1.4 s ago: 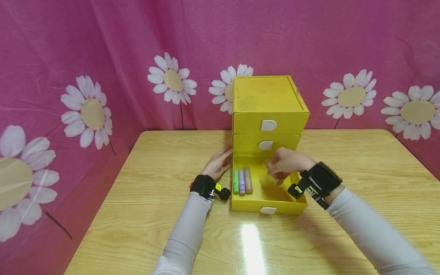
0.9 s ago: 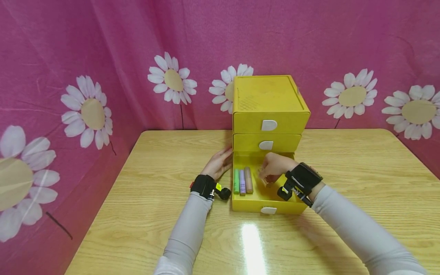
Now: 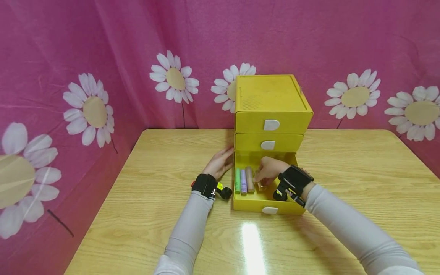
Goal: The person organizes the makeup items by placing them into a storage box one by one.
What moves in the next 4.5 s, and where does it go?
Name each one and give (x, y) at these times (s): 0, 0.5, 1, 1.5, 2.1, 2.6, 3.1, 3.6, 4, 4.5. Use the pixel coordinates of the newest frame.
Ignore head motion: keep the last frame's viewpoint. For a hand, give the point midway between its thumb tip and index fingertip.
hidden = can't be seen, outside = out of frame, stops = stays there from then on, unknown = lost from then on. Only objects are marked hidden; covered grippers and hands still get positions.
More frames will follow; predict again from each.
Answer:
yellow drawer with white handle: (269, 187) (269, 187) (269, 187) (269, 187) (269, 187) (269, 187) (270, 187) (270, 187) (269, 181) (267, 174)
right hand: (258, 180) (255, 180) (255, 180) (255, 163) (262, 192) (267, 209) (267, 210) (267, 207) (267, 199) (265, 188)

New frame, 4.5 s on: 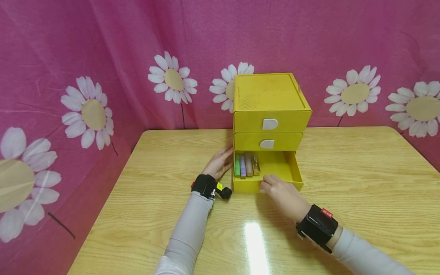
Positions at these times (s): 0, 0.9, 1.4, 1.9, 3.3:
yellow drawer with white handle: (267, 173) (265, 164) (265, 162) (264, 160) (264, 158)
right hand: (265, 187) (262, 170) (261, 165) stops

